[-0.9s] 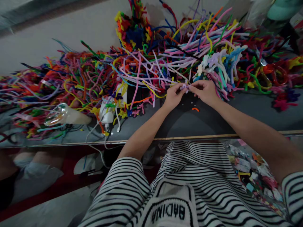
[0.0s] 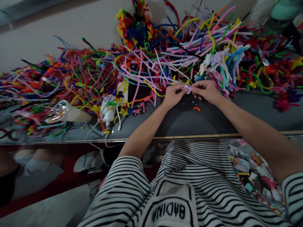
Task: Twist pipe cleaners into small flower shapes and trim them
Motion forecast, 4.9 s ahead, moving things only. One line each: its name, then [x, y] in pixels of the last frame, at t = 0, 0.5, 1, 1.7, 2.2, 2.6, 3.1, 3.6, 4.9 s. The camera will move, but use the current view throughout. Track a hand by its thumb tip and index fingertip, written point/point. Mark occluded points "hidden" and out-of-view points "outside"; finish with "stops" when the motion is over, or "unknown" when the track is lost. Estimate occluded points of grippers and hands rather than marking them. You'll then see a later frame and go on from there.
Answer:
right hand: [188, 90]/[190, 91] [187, 94]/[190, 91] [187, 91]/[189, 91] [192, 83]/[190, 87] [187, 89]/[190, 89] [189, 87]/[188, 87] [189, 89]/[188, 89] [187, 93]/[189, 89] [187, 87]/[187, 89]

